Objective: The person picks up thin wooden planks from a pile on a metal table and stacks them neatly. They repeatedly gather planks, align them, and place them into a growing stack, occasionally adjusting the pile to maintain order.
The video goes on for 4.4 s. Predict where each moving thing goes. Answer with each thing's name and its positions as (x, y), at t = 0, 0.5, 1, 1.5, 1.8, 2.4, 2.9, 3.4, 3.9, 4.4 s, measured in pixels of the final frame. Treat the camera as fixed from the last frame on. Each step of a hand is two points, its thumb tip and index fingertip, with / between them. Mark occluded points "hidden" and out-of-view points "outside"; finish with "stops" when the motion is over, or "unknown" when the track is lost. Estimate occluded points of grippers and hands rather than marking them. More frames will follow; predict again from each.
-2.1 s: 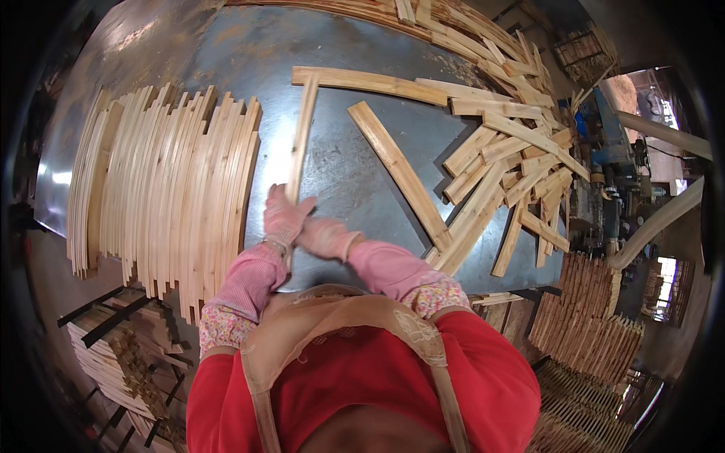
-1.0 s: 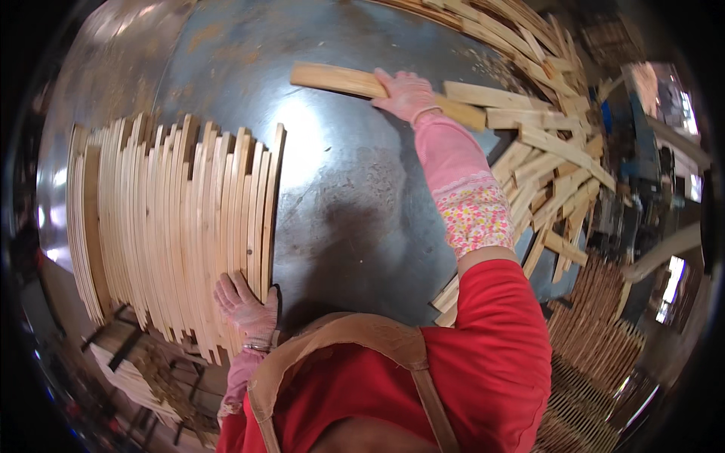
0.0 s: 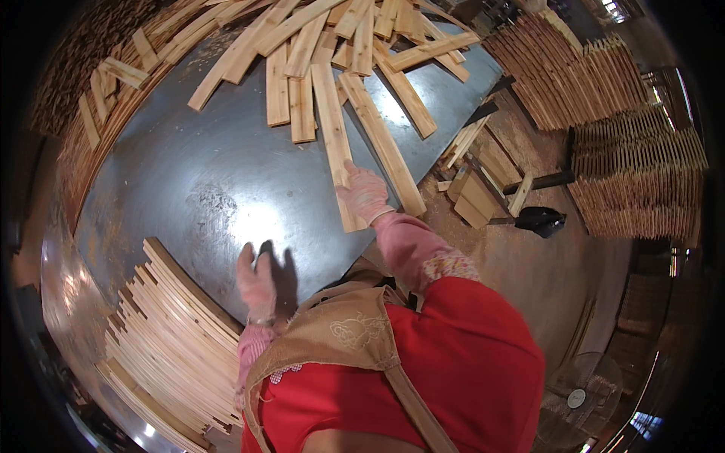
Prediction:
row of aligned wooden planks: (176, 345) (176, 345) (176, 345) (176, 345) (176, 345) (176, 345) (202, 351) (210, 351) (198, 311) (186, 305)
thin wooden plank: (334, 142) (305, 173) (313, 151) (198, 302) hidden hidden hidden hidden hidden hidden
thin wooden plank: (383, 142) (383, 142) (320, 152) (211, 292) hidden hidden hidden hidden hidden hidden
thin wooden plank: (433, 50) (433, 50) (433, 50) (428, 52) (386, 63) (205, 295) hidden hidden hidden hidden
thin wooden plank: (404, 91) (404, 91) (404, 91) (404, 91) (404, 91) (379, 107) (233, 287) (234, 286) hidden hidden
left hand: (263, 259)/(247, 250) (318, 235)/(295, 221) (323, 219)/(295, 202) (249, 347)/(224, 346) (283, 206)/(263, 195) (244, 315)/(218, 311) (231, 404)/(224, 422) (225, 418)/(226, 418) (219, 387)/(213, 386) (162, 357)/(163, 347)
right hand: (344, 185)/(354, 160) (330, 188)/(342, 161) (325, 163)/(328, 156) (406, 59)/(408, 64) (362, 130)/(359, 124) (375, 108)/(378, 105) (256, 301)/(255, 278) (250, 298)/(239, 272) (214, 206)/(218, 195) (182, 218)/(187, 199)

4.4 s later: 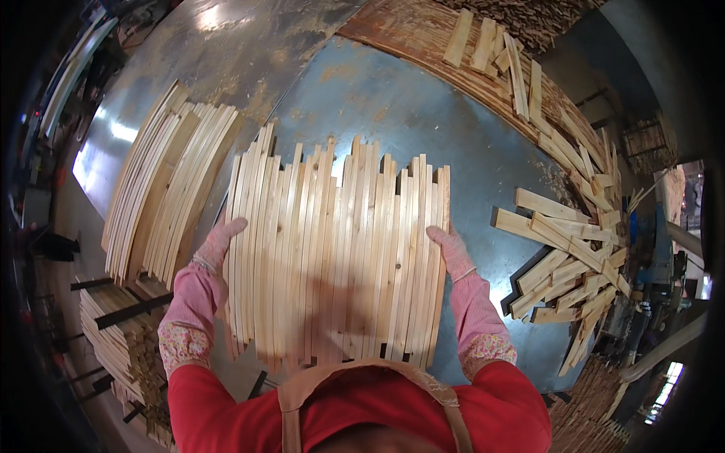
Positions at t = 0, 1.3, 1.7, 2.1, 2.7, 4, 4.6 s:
row of aligned wooden planks: (336, 255) (323, 277) (315, 312) (317, 308) (303, 266) (234, 224) (224, 204)
left hand: (245, 220)/(249, 207) (171, 255)/(177, 232) (218, 300)/(216, 277) (220, 303)/(223, 281) (240, 257)/(222, 244) (124, 198)/(114, 184) (162, 205)/(149, 182)
right hand: (431, 228)/(437, 214) (466, 307)/(472, 278) (421, 337)/(430, 323) (411, 347)/(422, 326) (367, 334)/(368, 310) (287, 262)/(313, 245) (277, 255)/(295, 230)

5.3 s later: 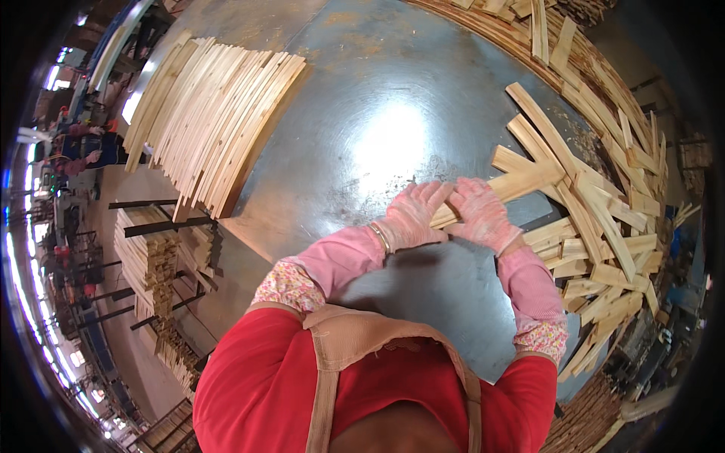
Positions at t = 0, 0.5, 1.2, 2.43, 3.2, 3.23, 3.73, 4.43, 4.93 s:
thin wooden plank: (498, 190) (485, 193) (346, 205) (374, 180) (417, 211) (415, 215) (414, 221) hidden hidden
small bunch of wooden planks: (557, 164) (550, 148) (453, 225) (390, 186) (416, 208) (416, 207) (414, 213) (248, 157) hidden
thin wooden plank: hidden (532, 203) (532, 203) (532, 203) (428, 194) (421, 194) (420, 199) (282, 153) hidden
thin wooden plank: hidden hidden (480, 322) (480, 322) (480, 322) (480, 322) (494, 337) (399, 197) (269, 129)
left hand: (442, 236)/(442, 189) (422, 251)/(426, 220) (307, 254)/(311, 233) (359, 194)/(384, 215) (383, 200)/(409, 232) (386, 204)/(410, 237) (384, 206)/(406, 235) (248, 210)/(233, 187) (246, 181)/(245, 166)
right hand: (461, 215)/(459, 183) (566, 181)/(580, 179) (431, 286)/(472, 277) (423, 217)/(442, 213) (428, 248)/(453, 243) (434, 255)/(463, 253) (493, 333)/(507, 335) (392, 202)/(404, 180) (308, 176)/(329, 159)

